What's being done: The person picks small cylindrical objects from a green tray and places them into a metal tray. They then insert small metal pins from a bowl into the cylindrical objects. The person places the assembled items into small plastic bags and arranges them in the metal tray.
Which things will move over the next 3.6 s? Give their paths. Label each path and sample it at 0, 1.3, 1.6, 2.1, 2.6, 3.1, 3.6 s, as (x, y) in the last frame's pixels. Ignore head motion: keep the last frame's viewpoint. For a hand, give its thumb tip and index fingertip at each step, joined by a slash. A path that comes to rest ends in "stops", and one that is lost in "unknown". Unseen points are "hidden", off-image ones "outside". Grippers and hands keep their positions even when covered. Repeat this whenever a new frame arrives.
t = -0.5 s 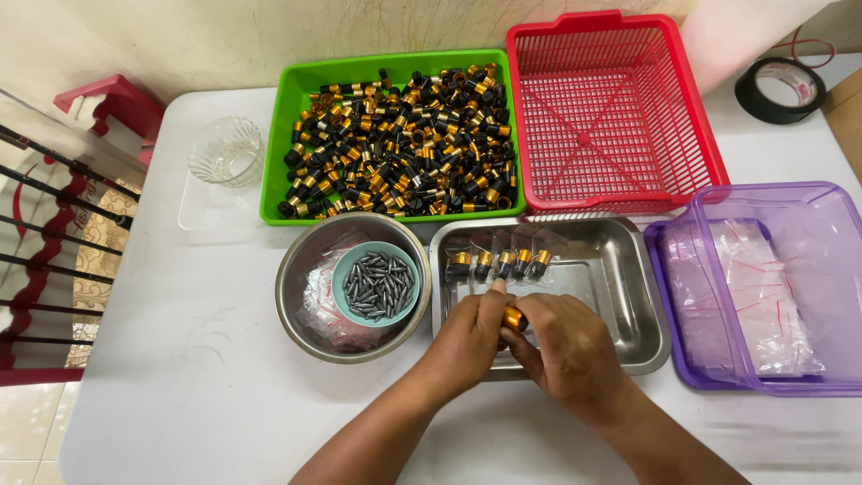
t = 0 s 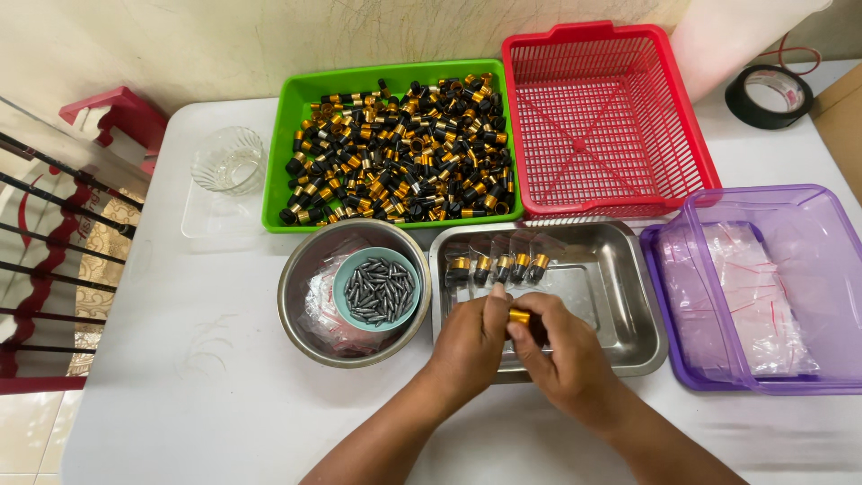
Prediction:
left hand: (504, 288)/(509, 340) (510, 297)/(507, 348) (515, 304)/(507, 349) (507, 294)/(491, 339) (514, 296)/(522, 366) (495, 295)/(493, 325) (494, 287)/(496, 338)
right hand: (514, 332)/(513, 309) (520, 336)/(515, 325) (510, 347)/(508, 333) (519, 337)/(508, 314) (545, 307)/(517, 320) (516, 334)/(517, 300) (508, 337)/(512, 314)

